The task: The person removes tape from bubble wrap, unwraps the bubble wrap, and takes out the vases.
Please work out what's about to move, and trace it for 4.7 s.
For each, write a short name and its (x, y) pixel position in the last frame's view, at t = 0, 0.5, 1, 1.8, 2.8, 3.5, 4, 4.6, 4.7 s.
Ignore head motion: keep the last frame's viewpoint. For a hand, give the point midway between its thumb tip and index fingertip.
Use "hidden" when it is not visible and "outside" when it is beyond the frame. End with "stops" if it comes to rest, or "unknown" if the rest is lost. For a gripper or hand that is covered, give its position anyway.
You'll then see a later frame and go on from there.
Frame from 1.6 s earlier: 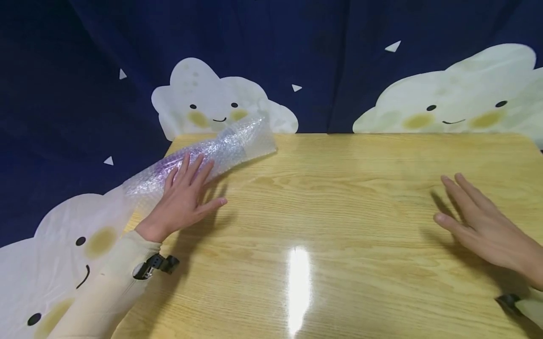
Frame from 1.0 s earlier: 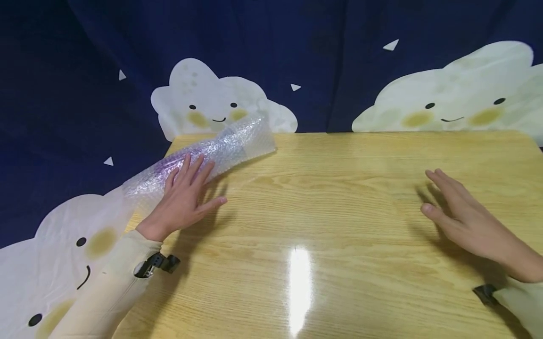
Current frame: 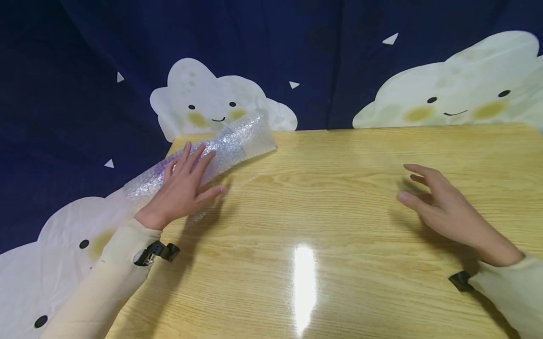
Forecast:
left hand: (222, 170) (220, 162) (219, 158) (213, 153) (204, 150) (196, 142) (193, 140) (189, 139) unknown
right hand: (404, 180) (388, 183) (378, 185) (356, 186) (336, 188) (322, 189) (308, 191) (288, 192) (285, 192)

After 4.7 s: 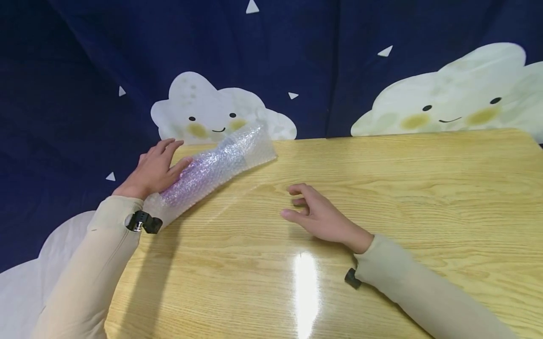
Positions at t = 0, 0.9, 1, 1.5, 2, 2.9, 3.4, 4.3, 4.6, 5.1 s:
right hand: (287, 200) (269, 201) (267, 200) (261, 199) (254, 200) (237, 193) (233, 189) (227, 183) (228, 181) (225, 184)

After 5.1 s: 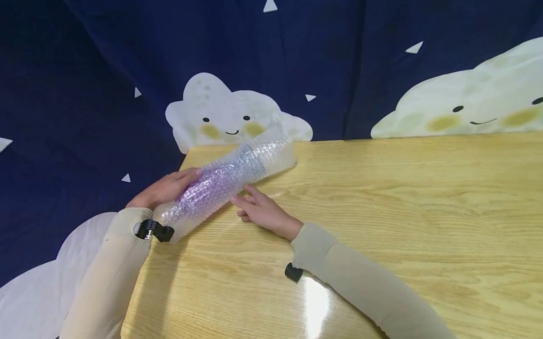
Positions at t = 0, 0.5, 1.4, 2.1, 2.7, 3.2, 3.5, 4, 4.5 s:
purple and blue vase in bubble wrap: (221, 180) (225, 181) (231, 185) (235, 188) (241, 191) (250, 192) (255, 194) (263, 198) (276, 202)
right hand: (241, 190) (243, 190) (243, 197) (246, 199) (254, 198) (262, 201) (268, 204) (277, 206) (290, 209)

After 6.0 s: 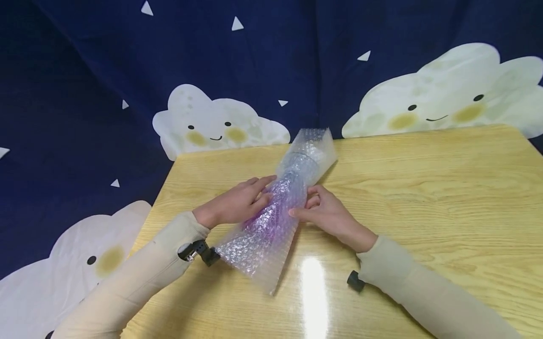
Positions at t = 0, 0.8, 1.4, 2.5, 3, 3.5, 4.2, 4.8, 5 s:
purple and blue vase in bubble wrap: (282, 202) (294, 204) (306, 208) (324, 218) stops
left hand: (277, 185) (290, 190) (302, 191) (318, 200) (319, 200) (318, 193) (327, 179) (328, 184) (331, 184)
right hand: (300, 203) (312, 204) (325, 204) (345, 207) stops

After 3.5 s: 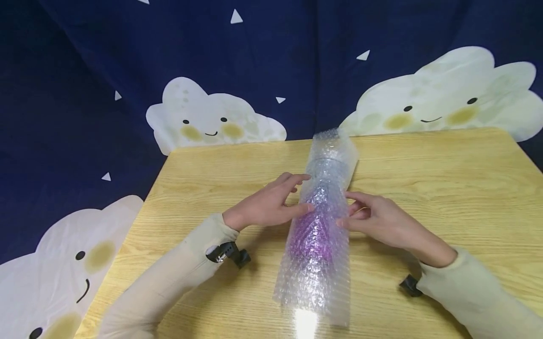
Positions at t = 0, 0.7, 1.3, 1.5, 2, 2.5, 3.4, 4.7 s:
left hand: (314, 191) (323, 177) (325, 182) (327, 183) (329, 182) (326, 182) stops
right hand: (342, 207) (342, 206) (342, 205) (343, 205) (346, 203) (345, 201) (343, 200) (344, 184)

